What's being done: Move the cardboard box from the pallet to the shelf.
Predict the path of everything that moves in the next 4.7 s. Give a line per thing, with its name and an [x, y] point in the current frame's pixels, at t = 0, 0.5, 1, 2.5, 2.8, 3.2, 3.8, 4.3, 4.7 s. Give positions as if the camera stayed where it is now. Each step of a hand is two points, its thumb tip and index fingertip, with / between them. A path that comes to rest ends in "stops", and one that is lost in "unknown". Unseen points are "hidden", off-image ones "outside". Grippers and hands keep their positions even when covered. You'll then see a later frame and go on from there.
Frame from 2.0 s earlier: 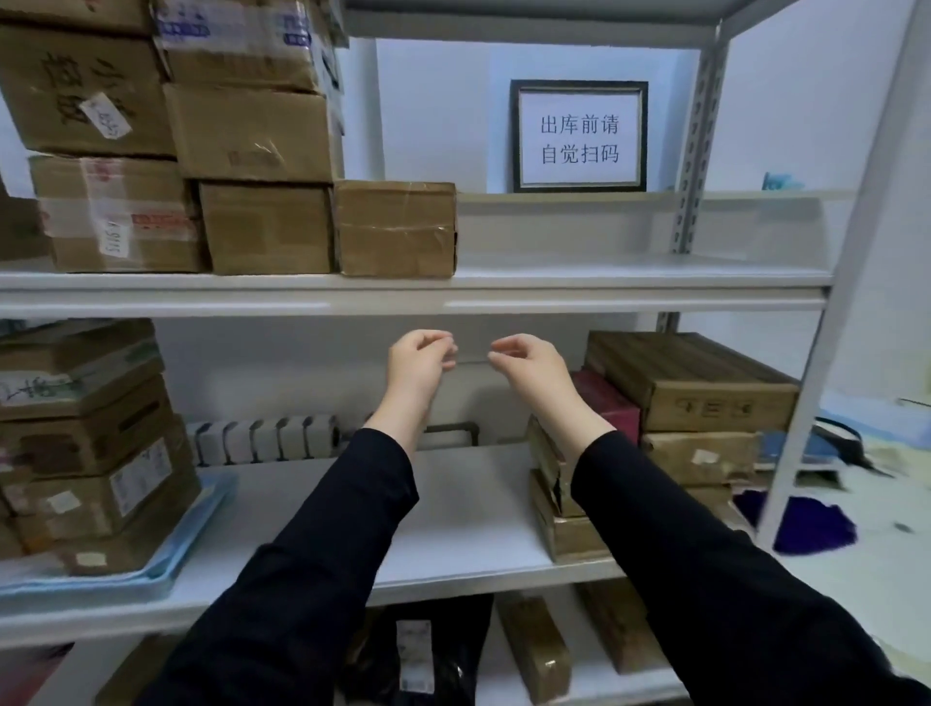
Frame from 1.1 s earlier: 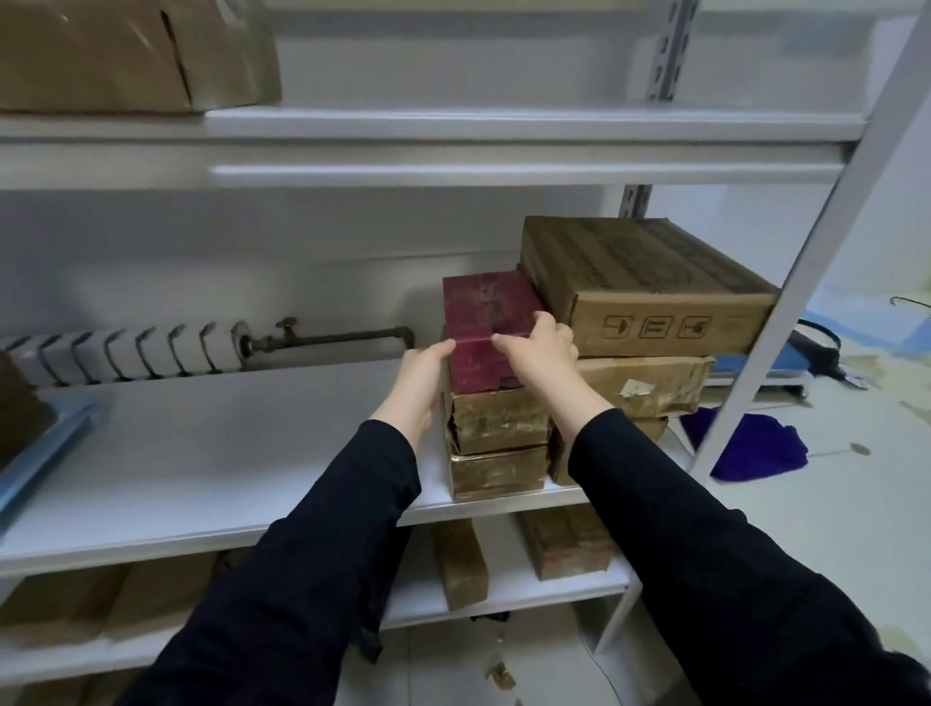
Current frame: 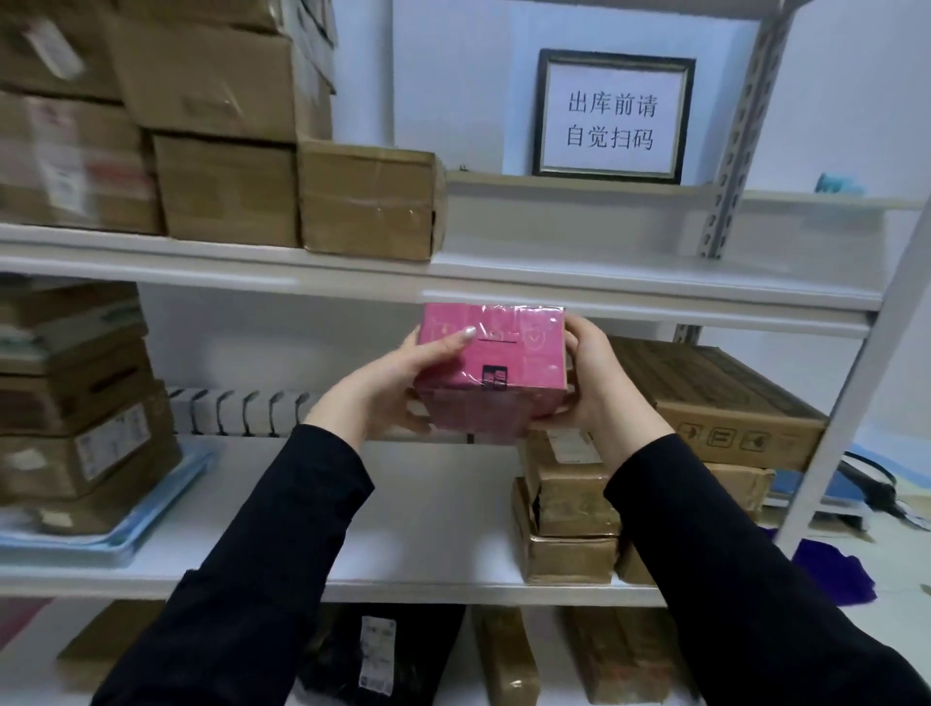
pink box: [490, 364] [429, 191] outside [371, 105] stops
small crumpled taped cardboard box: [567, 480] [567, 480] [567, 480] [567, 480] [567, 480] [567, 480] [574, 462] [534, 381] [465, 326]
left hand: [475, 331]/[460, 334] [372, 104]/[390, 141] outside [369, 158]/[337, 144] [498, 300]/[503, 313] [550, 405]/[535, 408] [554, 430]/[519, 445] [504, 363]/[481, 352] [401, 273]/[418, 288]
right hand: [545, 311]/[519, 337] [504, 78]/[486, 141] outside [474, 184]/[467, 191] [516, 305]/[507, 317] [566, 408]/[585, 418] [585, 418]/[613, 426] [582, 336]/[572, 335] [496, 207]/[497, 198]

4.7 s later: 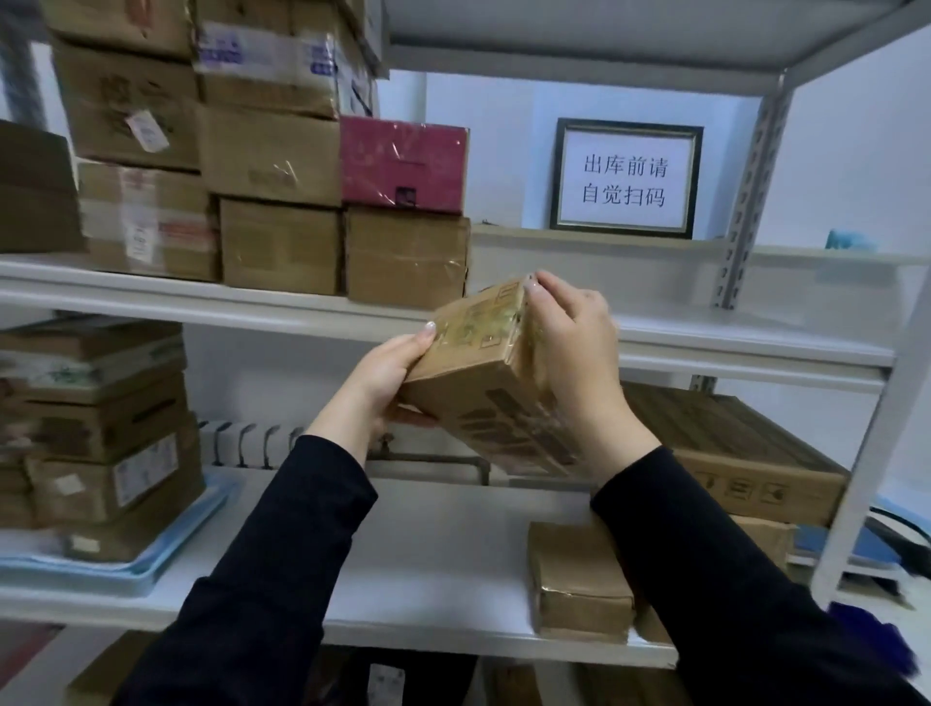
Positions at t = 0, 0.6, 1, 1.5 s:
small crumpled taped cardboard box: [492, 376] [433, 104] [429, 6] [405, 50]
left hand: [433, 325]/[447, 339] [356, 119]/[381, 97] outside [344, 85]/[327, 79]
right hand: [522, 273]/[522, 262] [472, 118]/[540, 8] [487, 88]/[519, 24] [436, 130]/[464, 65]

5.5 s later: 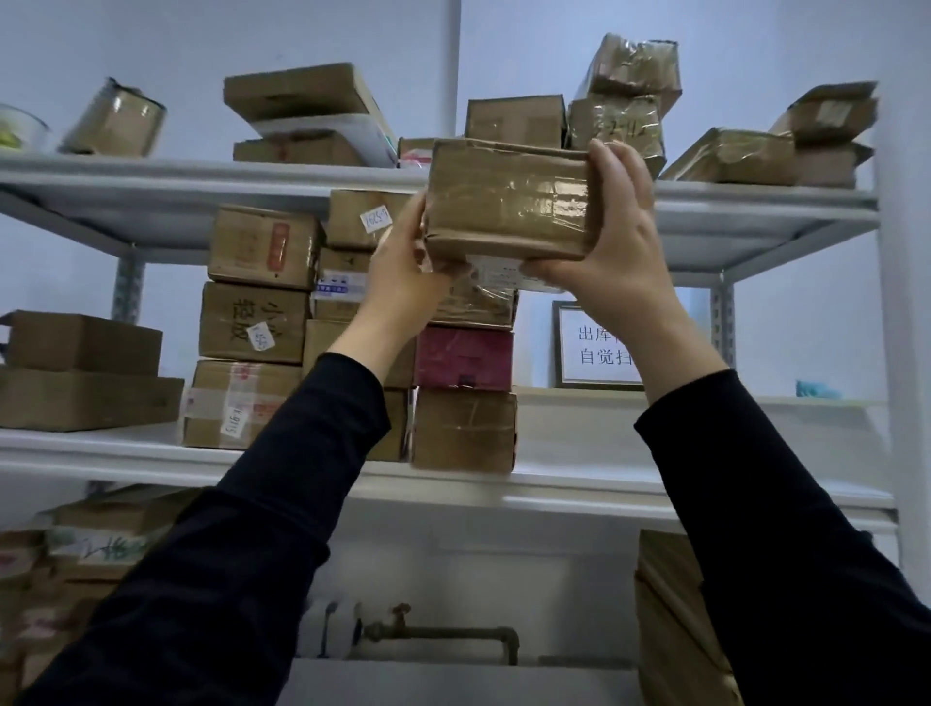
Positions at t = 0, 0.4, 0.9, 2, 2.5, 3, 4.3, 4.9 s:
small cardboard box with shipping label: [511, 208] [492, 200] [486, 206] [482, 221] [474, 228] stops
wide flat printed cardboard box: [669, 571] [669, 571] [669, 571] [669, 571] [669, 571] [669, 571] [817, 596] [772, 594]
left hand: [469, 266]/[444, 187] [458, 240]/[438, 177] [464, 274]/[447, 248] [441, 228]/[428, 260] [440, 249]/[412, 242] [481, 323]/[486, 318] [746, 599]/[754, 624] [680, 574]/[685, 591]
right hand: [522, 266]/[593, 148] [508, 245]/[560, 153] [503, 246]/[545, 164] [522, 236]/[540, 226] [531, 249]/[551, 242] [515, 357]/[503, 359] [768, 629]/[748, 598] [792, 579]/[790, 559]

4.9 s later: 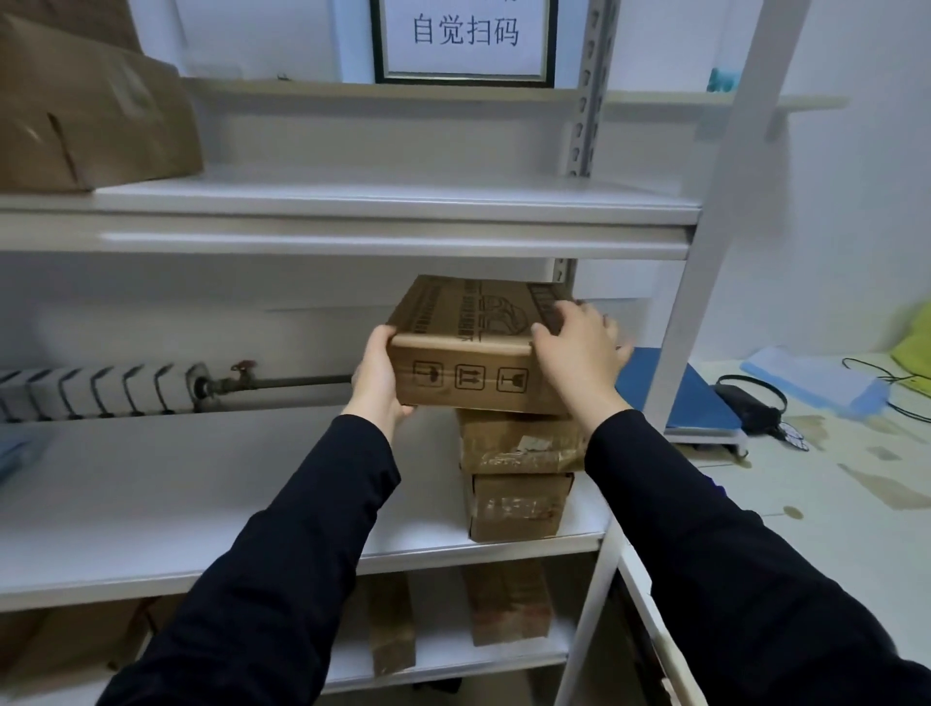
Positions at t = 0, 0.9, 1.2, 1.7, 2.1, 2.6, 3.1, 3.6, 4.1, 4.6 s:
wide flat printed cardboard box: [480, 342] [137, 338] outside hidden hidden [194, 10] [268, 137] [277, 144] stops
worn flat cardboard box with small sticker: [521, 443] [521, 443] [521, 443] [521, 443] [521, 443] [521, 443] [521, 443] [521, 443] [521, 443] [510, 392]
left hand: [400, 325]/[413, 342] outside/[12, 246] unknown
right hand: [541, 321]/[557, 298] [334, 120]/[388, 199] unknown

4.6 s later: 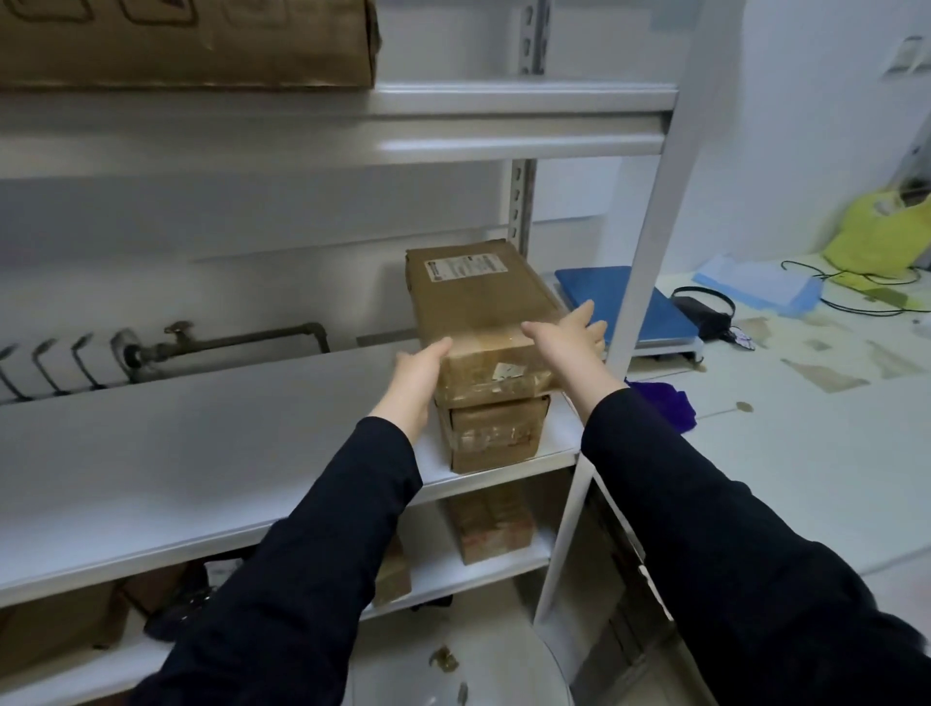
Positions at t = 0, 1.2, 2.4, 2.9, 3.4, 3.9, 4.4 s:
worn flat cardboard box with small sticker: [483, 320] [276, 306] hidden hidden outside outside outside
left hand: [453, 335]/[411, 350] [24, 227]/[139, 289] unknown
right hand: [526, 321]/[595, 302] [429, 194]/[366, 238] unknown

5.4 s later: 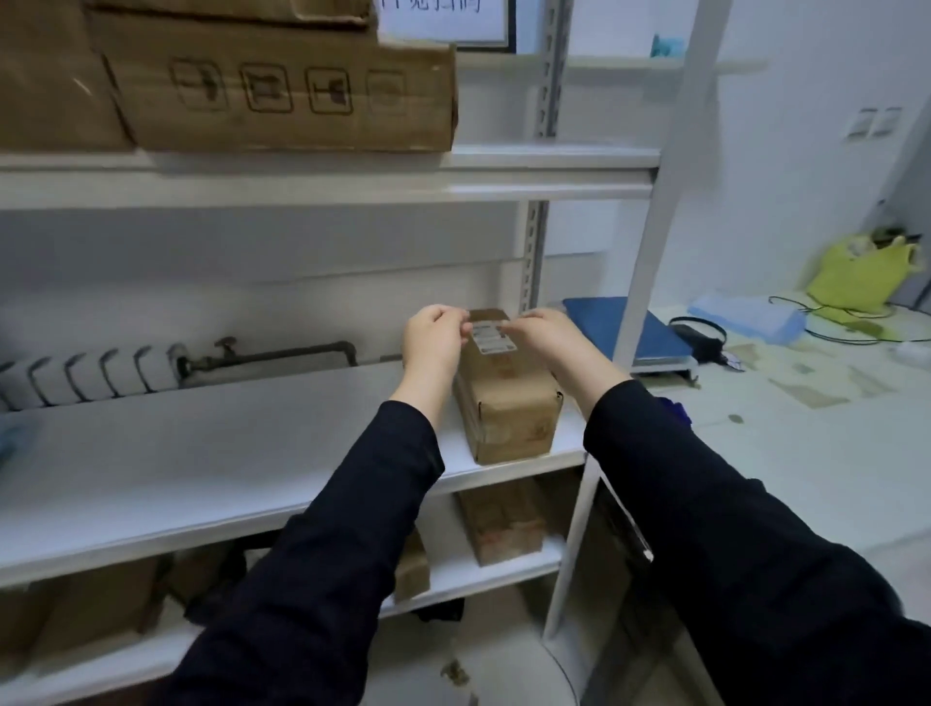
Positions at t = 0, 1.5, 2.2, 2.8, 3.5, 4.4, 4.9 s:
long cardboard box with red print: [505, 390] [487, 334] [274, 130] hidden hidden outside outside
left hand: [459, 317]/[468, 321] [493, 313]/[424, 272] outside unknown
right hand: [495, 321]/[506, 324] [492, 288]/[504, 273] outside unknown

